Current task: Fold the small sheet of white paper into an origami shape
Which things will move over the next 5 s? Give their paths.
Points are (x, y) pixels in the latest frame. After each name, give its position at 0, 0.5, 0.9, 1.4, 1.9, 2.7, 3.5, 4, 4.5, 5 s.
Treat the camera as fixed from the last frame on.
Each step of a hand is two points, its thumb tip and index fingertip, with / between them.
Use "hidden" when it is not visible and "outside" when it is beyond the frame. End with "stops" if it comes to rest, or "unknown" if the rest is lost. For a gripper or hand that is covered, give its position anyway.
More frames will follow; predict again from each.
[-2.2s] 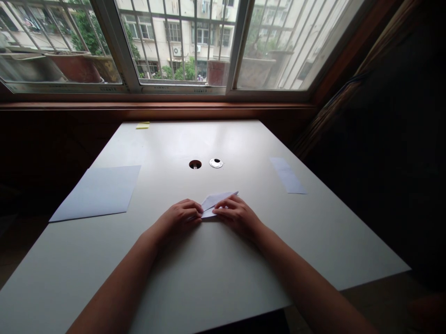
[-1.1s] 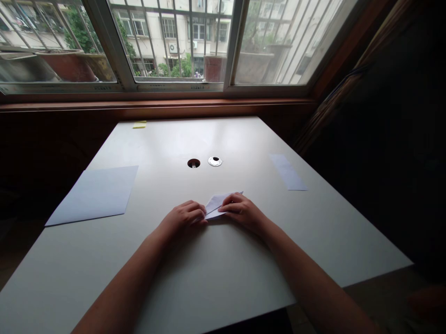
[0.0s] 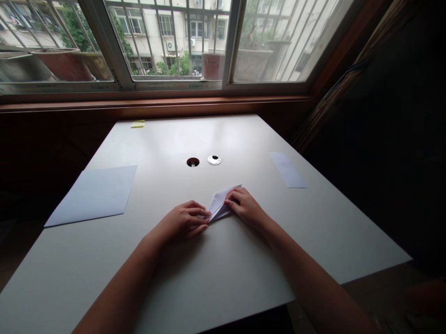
small folded white origami paper: (222, 202) (217, 202) (216, 200) (214, 200) (210, 208) (209, 203) (208, 202) (201, 200) (198, 193) (201, 194)
left hand: (205, 227)/(213, 223) (205, 218)/(204, 218) (200, 214)/(204, 215) (203, 224)/(208, 225) (197, 214)/(209, 207) (198, 209)/(208, 199) (198, 208)/(197, 184) (194, 201)/(197, 199) (192, 199)/(192, 190) (185, 197)/(191, 189)
right hand: (226, 201)/(227, 204) (222, 209)/(220, 209) (222, 212)/(219, 208) (227, 203)/(221, 200) (224, 210)/(215, 207) (226, 203)/(218, 196) (220, 208)/(217, 198) (211, 205)/(210, 195) (209, 194)/(211, 192) (212, 195)/(212, 195)

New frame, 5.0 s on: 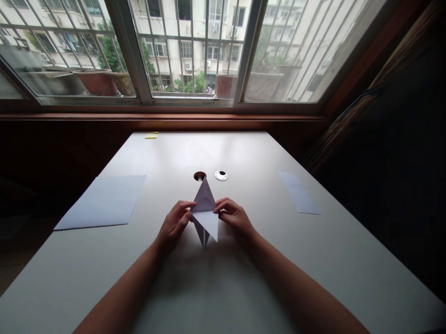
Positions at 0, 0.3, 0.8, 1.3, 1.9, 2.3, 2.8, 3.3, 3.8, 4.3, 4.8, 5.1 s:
small folded white origami paper: (205, 212) (203, 213) (192, 209) (194, 214) (195, 216) (196, 215) (198, 210) (194, 205) (197, 201) (199, 200) (199, 204) (199, 204)
left hand: (189, 214)/(195, 206) (194, 216)/(195, 206) (184, 209)/(183, 205) (189, 213)/(189, 209) (193, 217)/(192, 210) (193, 218)/(194, 216) (192, 214)/(194, 211) (187, 209)/(187, 211) (185, 207)/(185, 200) (192, 220)/(193, 202) (194, 218)/(197, 207) (192, 216)/(194, 207)
right hand: (216, 214)/(216, 214) (216, 217)/(215, 219) (220, 212)/(220, 202) (213, 220)/(210, 214) (215, 219)/(209, 216) (213, 219)/(207, 212) (214, 217)/(211, 215) (211, 218)/(210, 220) (213, 215)/(212, 217) (213, 214)/(212, 216) (209, 222)/(208, 223) (208, 227)/(207, 225)

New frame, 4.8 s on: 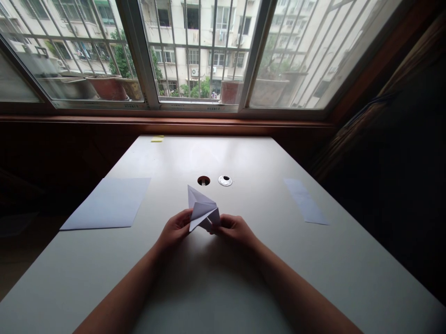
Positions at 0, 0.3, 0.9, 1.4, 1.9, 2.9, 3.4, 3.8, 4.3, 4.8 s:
left hand: (198, 223)/(201, 213) (196, 221)/(198, 212) (198, 225)/(198, 210) (202, 226)/(188, 195) (203, 230)/(203, 219) (201, 222)/(198, 212) (203, 223)/(193, 199) (203, 224)/(191, 198) (202, 228)/(200, 206) (188, 213)/(196, 211)
right hand: (213, 229)/(212, 229) (212, 233)/(210, 232) (210, 236)/(210, 235) (209, 233)/(209, 232) (209, 236)/(207, 235) (207, 235)/(209, 237) (216, 223)/(219, 216) (218, 221)/(217, 210) (219, 221)/(217, 219) (219, 221)/(217, 220)

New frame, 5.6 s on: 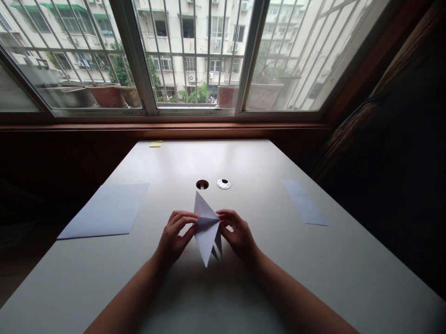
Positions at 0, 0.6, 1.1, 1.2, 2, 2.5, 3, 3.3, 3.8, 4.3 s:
small folded white origami paper: (207, 225) (209, 236) (209, 232) (209, 232) (213, 228) (207, 226) stops
left hand: (196, 227)/(201, 223) (204, 243)/(209, 222) (203, 239)/(210, 224) (203, 239)/(209, 222) (200, 235)/(203, 222) (192, 226)/(194, 221) (191, 225)/(193, 219) (191, 226)/(193, 221) (196, 231)/(198, 225) (196, 227)/(197, 230)
right hand: (218, 225)/(217, 215) (217, 232)/(218, 224) (215, 236)/(211, 234) (216, 236)/(212, 232) (226, 222)/(224, 213) (221, 225)/(219, 220) (221, 225)/(220, 221) (221, 226)/(220, 221) (222, 219)/(222, 217) (220, 220)/(220, 217)

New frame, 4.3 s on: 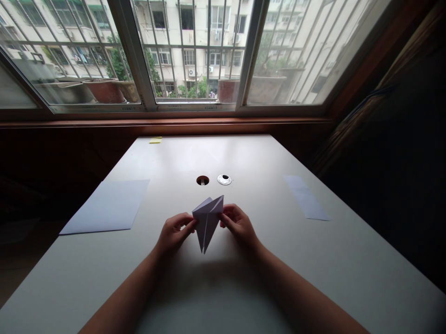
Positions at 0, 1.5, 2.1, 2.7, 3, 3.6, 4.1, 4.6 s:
small folded white origami paper: (208, 218) (202, 222) (200, 219) (197, 218) (203, 228) (210, 211) (204, 214) (204, 208)
left hand: (197, 223)/(197, 225) (191, 214)/(190, 227) (188, 212)/(190, 222) (186, 210)/(190, 218) (194, 217)/(197, 220) (192, 213)/(193, 215) (185, 209)/(186, 213) (177, 209)/(180, 202)
right hand: (220, 215)/(221, 213) (223, 218)/(216, 214) (218, 219)/(216, 209) (218, 219)/(215, 206) (212, 225)/(211, 224) (218, 216)/(216, 223) (221, 211)/(219, 221) (222, 212)/(217, 212)

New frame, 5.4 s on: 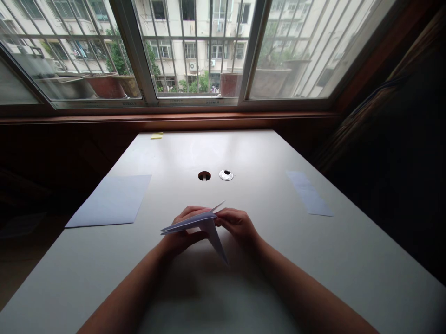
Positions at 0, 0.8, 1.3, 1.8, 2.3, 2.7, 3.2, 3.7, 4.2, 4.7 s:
small folded white origami paper: (204, 224) (204, 218) (206, 230) (196, 215) (199, 207) (202, 214) (205, 238) (204, 231) (198, 222) (201, 223)
left hand: (208, 234)/(210, 212) (204, 225)/(202, 231) (206, 225)/(206, 220) (193, 209)/(195, 205) (179, 200)/(191, 199) (164, 195)/(188, 195) (208, 230)/(212, 219) (208, 222)/(206, 220) (200, 213)/(198, 211) (200, 216)/(190, 194)
right hand: (216, 221)/(212, 220) (219, 215)/(216, 214) (214, 225)/(222, 230) (215, 218)/(217, 225) (224, 205)/(225, 216) (225, 206)/(232, 218) (221, 215)/(227, 221) (223, 210)/(222, 204) (208, 222)/(211, 204) (212, 218)/(214, 206)

